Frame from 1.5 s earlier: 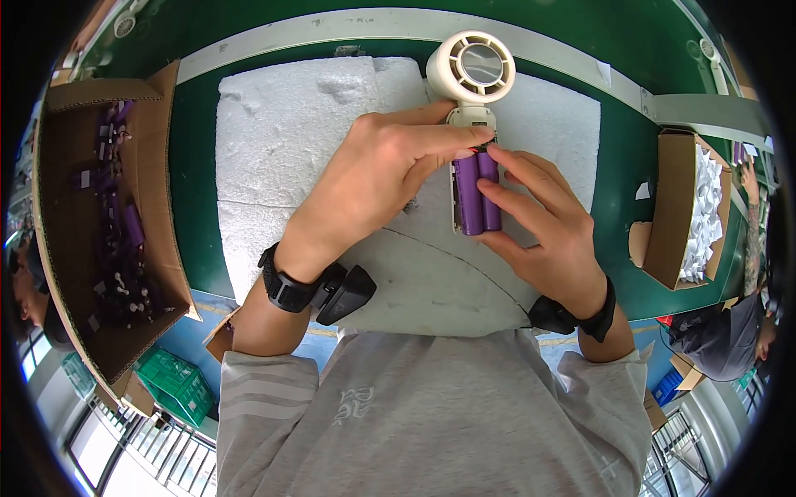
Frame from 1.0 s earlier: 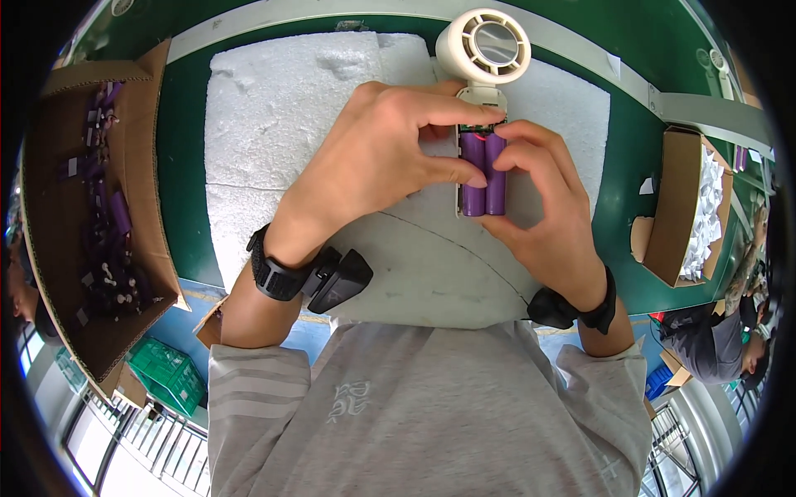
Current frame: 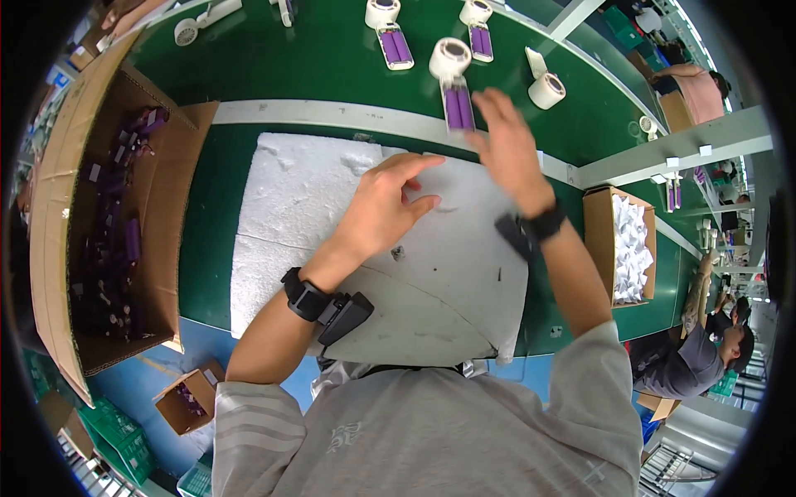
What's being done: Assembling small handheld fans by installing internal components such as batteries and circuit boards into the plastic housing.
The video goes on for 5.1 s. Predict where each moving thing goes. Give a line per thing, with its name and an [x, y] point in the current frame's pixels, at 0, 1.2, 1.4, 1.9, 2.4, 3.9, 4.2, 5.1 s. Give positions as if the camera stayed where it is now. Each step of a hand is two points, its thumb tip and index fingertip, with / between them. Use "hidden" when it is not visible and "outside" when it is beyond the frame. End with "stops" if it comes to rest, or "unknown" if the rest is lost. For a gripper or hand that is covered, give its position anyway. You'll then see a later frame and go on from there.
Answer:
white handheld fan housing: [453, 82] [427, 38] stops
purple battery pack: [459, 108] [453, 62] stops
white handheld fan housing: [544, 82] [544, 82] [544, 82] [544, 82] [462, 214] [469, 218] [466, 219] [467, 225]
purple battery pack: hidden hidden hidden [520, 246] [498, 249] [487, 250] [495, 253] [502, 249]
small green circuit board: hidden [426, 222] [426, 222] [426, 222] [440, 221] [451, 226] [445, 219] [452, 234]
left hand: [434, 202]/[441, 162] [152, 212]/[137, 193] [145, 208]/[136, 184] [435, 246]/[459, 194] [450, 242]/[453, 214] [461, 242]/[463, 232] [456, 236]/[452, 226] [459, 245]/[469, 235]
right hand: [469, 140]/[477, 98] [485, 211]/[488, 178] [492, 205]/[499, 176] [531, 191]/[507, 191] [473, 232]/[482, 207] [465, 244]/[463, 233] [470, 247]/[469, 236] [472, 243]/[474, 227]

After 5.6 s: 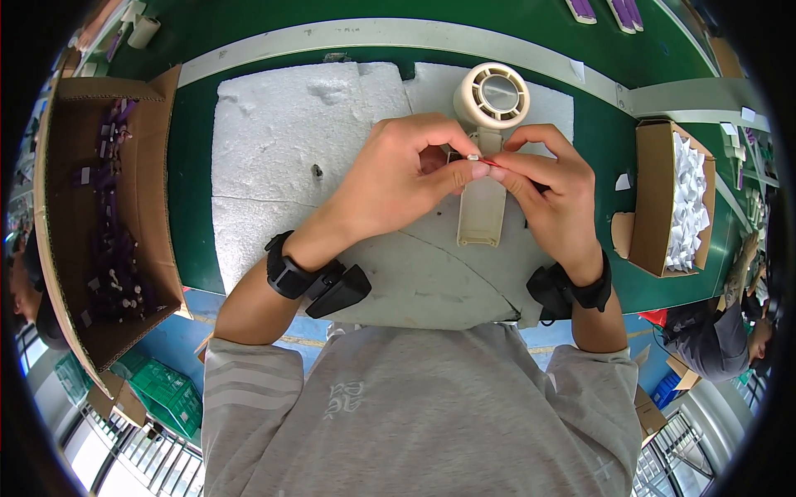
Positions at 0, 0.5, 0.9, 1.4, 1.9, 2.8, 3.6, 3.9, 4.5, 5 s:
purple battery pack: [535, 193] [530, 202] [531, 204] [532, 217] [537, 218] [536, 213] [533, 183] stops
small green circuit board: [458, 157] [452, 155] [466, 156] [474, 154] [474, 151] [481, 155] [493, 153] [498, 152] [490, 150] [486, 156]
left hand: [473, 176]/[469, 165] [465, 179]/[463, 162] [462, 182]/[474, 155] [463, 180]/[478, 156] [467, 175]/[480, 150] [466, 180]/[482, 154] [458, 168]/[489, 135] [458, 162]/[487, 141] [469, 171]/[487, 137] [470, 175]/[489, 141]
right hand: [497, 171]/[493, 156] [491, 182]/[490, 170] [492, 184]/[489, 172] [495, 183]/[491, 176] [495, 186]/[492, 178] [498, 185]/[494, 174] [492, 163]/[503, 136] [490, 166]/[501, 131] [488, 161]/[495, 135] [491, 168]/[499, 152]

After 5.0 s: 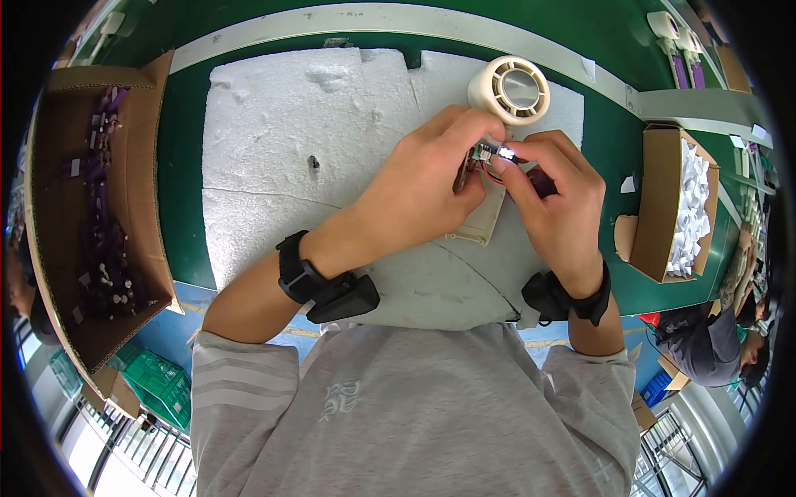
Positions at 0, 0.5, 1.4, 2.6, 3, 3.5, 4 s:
white handheld fan housing: [493, 147] [491, 147] [494, 144] [482, 120] [489, 124] [479, 122] [480, 124]
purple battery pack: [540, 183] [539, 186] [542, 176] [529, 166] stops
white handheld fan housing: hidden hidden outside outside outside [621, 168] [625, 171]
small green circuit board: [494, 153] [492, 156] [494, 166] [483, 134] [494, 135] [477, 129] [479, 128]
left hand: [476, 171]/[497, 137] [471, 172]/[499, 135] [478, 161]/[509, 148] [458, 144]/[495, 124] [473, 140]/[504, 126] [455, 135]/[488, 120] [455, 136]/[492, 117]
right hand: [498, 165]/[507, 149] [499, 164]/[505, 144] [502, 161]/[520, 151] outside outside [610, 220]/[618, 188] [542, 174]/[548, 168]

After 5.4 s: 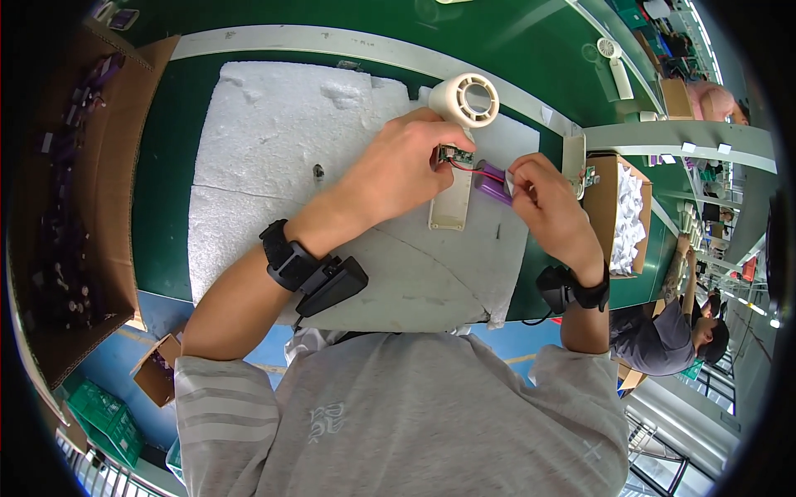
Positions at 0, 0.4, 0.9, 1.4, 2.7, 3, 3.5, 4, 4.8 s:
white handheld fan housing: [456, 152] [457, 149] [455, 152] [449, 152] [451, 152] [451, 151] [453, 151] [450, 146] [474, 38]
purple battery pack: [496, 183] [498, 184] [500, 225] [496, 222] [452, 208] [452, 204] [453, 201] [447, 196] [473, 65]
left hand: [442, 164]/[466, 150] [443, 164]/[467, 150] [440, 166]/[468, 151] [443, 181]/[465, 151] [441, 167]/[468, 148] [444, 168]/[469, 148] [447, 183]/[469, 150] [446, 196]/[466, 151] [444, 154]/[463, 109]
right hand: [518, 193]/[520, 184] [636, 196]/[640, 187] [489, 229]/[480, 164] [507, 278]/[468, 170] [457, 244]/[457, 190] [456, 239]/[457, 193] [450, 233]/[463, 181] [440, 233]/[460, 163] [483, 100]/[497, 57]

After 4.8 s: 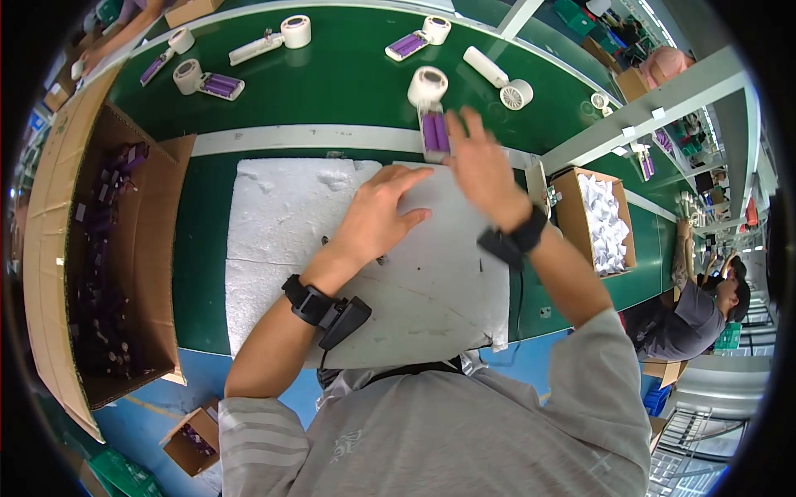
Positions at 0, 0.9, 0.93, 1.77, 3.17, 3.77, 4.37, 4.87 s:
white handheld fan housing: [430, 109] [538, 108] stops
purple battery pack: [435, 133] [539, 119] stops
white handheld fan housing: [500, 80] [492, 90] [491, 105] [390, 219] [398, 222] [420, 226] [431, 217] [434, 211]
purple battery pack: hidden hidden hidden hidden [121, 194] [460, 246] [454, 244] [458, 251]
small green circuit board: hidden hidden hidden [381, 237] [383, 240] [383, 240] [402, 227] [410, 230]
left hand: [422, 216]/[429, 175] [403, 190]/[404, 173] [393, 181]/[391, 164] [122, 196]/[105, 181] [133, 181]/[126, 174] [443, 246]/[438, 214] [407, 246]/[407, 223] [408, 243]/[421, 226]
right hand: [447, 162]/[450, 122] [492, 97]/[492, 87] [490, 117]/[488, 104] [423, 239]/[416, 238] [432, 243]/[424, 244] [435, 259]/[443, 229] [434, 239]/[451, 229] [428, 248]/[438, 235]

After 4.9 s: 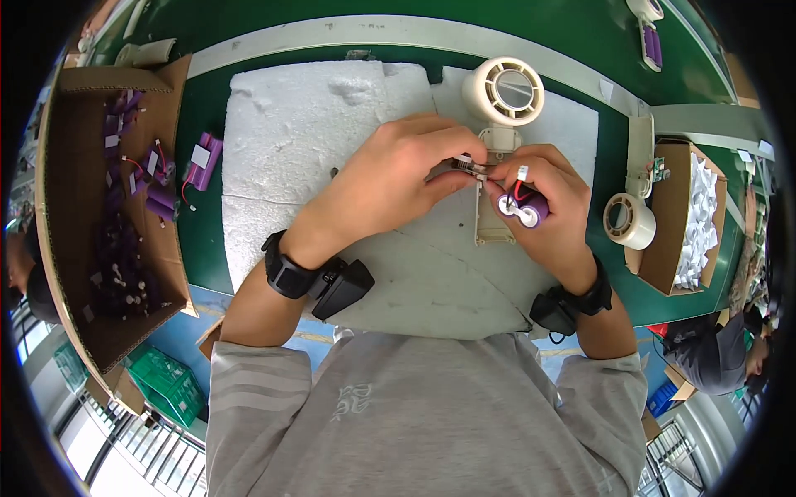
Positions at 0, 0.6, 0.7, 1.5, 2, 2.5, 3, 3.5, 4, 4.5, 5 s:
purple battery pack: [525, 206] [523, 218] [552, 219] [552, 195] [543, 184] stops
small green circuit board: [463, 164] [464, 167] [455, 159] [460, 147] [459, 150] [465, 148] [470, 141] [480, 146] [495, 156] [504, 155] [495, 158]
left hand: [459, 181]/[480, 162] [472, 191]/[483, 170] [474, 186]/[478, 161] [478, 173]/[474, 149] [474, 173]/[474, 151] [469, 180]/[475, 148] [467, 172]/[472, 137] [465, 173]/[485, 136] [467, 169]/[495, 135] [474, 171]/[491, 147] [480, 179]/[498, 149]
right hand: [486, 190]/[502, 178] [483, 203]/[504, 191] [491, 212]/[524, 200] [505, 183]/[509, 170] [496, 167]/[501, 150] [489, 179]/[493, 165] [491, 179]/[494, 168] [494, 177]/[497, 170] [495, 168]/[514, 140] [495, 171]/[509, 136] [493, 169]/[506, 137]

